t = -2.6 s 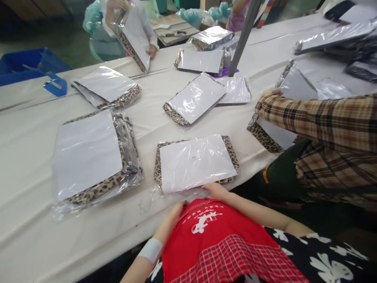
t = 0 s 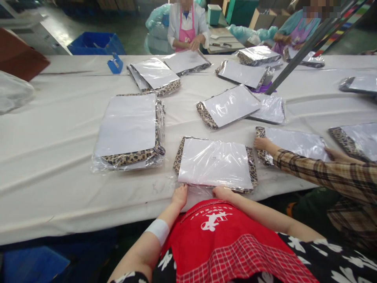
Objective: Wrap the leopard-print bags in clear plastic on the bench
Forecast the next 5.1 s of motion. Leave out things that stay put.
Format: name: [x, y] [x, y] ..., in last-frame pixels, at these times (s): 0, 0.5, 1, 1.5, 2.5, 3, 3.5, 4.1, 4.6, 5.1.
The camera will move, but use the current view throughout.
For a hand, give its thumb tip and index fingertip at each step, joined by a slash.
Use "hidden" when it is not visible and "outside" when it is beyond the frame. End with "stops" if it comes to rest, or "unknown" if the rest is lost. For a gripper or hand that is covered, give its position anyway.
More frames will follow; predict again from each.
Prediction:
left hand: [184, 191]/[187, 189] [184, 188]/[186, 190] [185, 195]/[186, 195] [188, 194]/[190, 197] [185, 192]/[188, 192] [187, 190]/[189, 191] [185, 188]/[187, 188] [187, 188]/[190, 186] [186, 190]/[189, 190] [191, 180]/[190, 183]
right hand: [214, 198]/[215, 199] [214, 197]/[213, 197] [212, 198]/[211, 196] [210, 198]/[212, 197] [242, 189]/[241, 178] [231, 185]/[229, 177] [218, 188]/[218, 182] [213, 185]/[210, 182] [211, 183]/[208, 178] [213, 183]/[209, 176]

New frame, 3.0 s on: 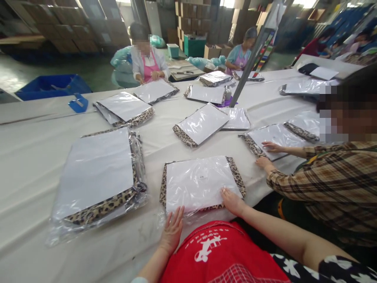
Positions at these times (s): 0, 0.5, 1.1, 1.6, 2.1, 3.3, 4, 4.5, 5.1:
left hand: [180, 223]/[182, 224] [177, 222]/[180, 220] [179, 221]/[183, 217] [178, 224]/[183, 222] [182, 209]/[182, 213] [182, 219]/[181, 221] [181, 218]/[182, 214] [199, 220]/[202, 214] [201, 202]/[201, 205]
right hand: [224, 200]/[220, 192] [212, 208]/[211, 201] [206, 206]/[203, 204] [204, 206]/[200, 200] [205, 204]/[201, 197] [213, 222]/[213, 222] [218, 207]/[214, 207] [217, 209]/[214, 211] [218, 212]/[214, 212]

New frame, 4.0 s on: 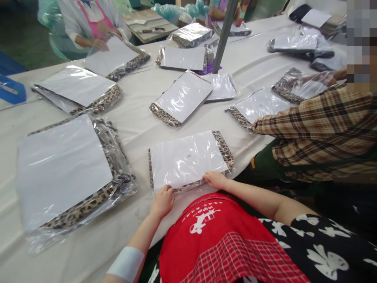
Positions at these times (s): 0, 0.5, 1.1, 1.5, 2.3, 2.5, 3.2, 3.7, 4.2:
left hand: [173, 198]/[174, 194] [191, 196]/[194, 190] [191, 180]/[191, 182] [193, 181]/[189, 183] [195, 183]/[189, 184] [191, 187]/[189, 186] stops
right hand: [208, 181]/[204, 182] [207, 183]/[205, 185] [209, 185]/[205, 186] [212, 182]/[212, 182] [228, 178]/[227, 177] [225, 177]/[225, 174] [228, 179]/[229, 176] [235, 174]/[235, 173] [238, 177]/[239, 177]

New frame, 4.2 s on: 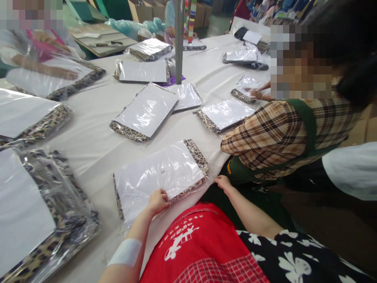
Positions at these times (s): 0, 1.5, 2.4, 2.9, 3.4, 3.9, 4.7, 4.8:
left hand: [169, 204]/[167, 204] [171, 204]/[169, 204] [173, 206]/[171, 203] [172, 205]/[176, 202] [174, 206]/[176, 204] [175, 207]/[175, 206] [174, 206]/[174, 207] [173, 207]/[173, 209]
right hand: [215, 181]/[216, 181] [208, 186]/[206, 188] [217, 189]/[214, 184] [216, 185]/[216, 175] [214, 180]/[217, 181] [220, 175]/[222, 176] [204, 186]/[205, 188] [204, 184]/[205, 186]

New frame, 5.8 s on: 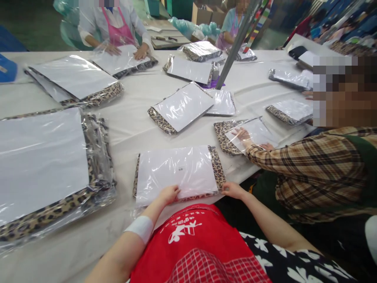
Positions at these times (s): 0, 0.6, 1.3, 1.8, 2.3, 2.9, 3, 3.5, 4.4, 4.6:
left hand: [180, 190]/[178, 195] [179, 190]/[178, 194] [180, 189]/[178, 193] [180, 190]/[178, 192] [172, 202]/[172, 197] [136, 221]/[143, 214] [134, 224]/[141, 217] [153, 214]/[153, 211] [143, 209]/[145, 211] [142, 224]/[139, 218]
right hand: [222, 192]/[224, 192] [221, 178]/[225, 183] [205, 174]/[202, 181] [191, 187]/[191, 187] [177, 198]/[180, 199] stops

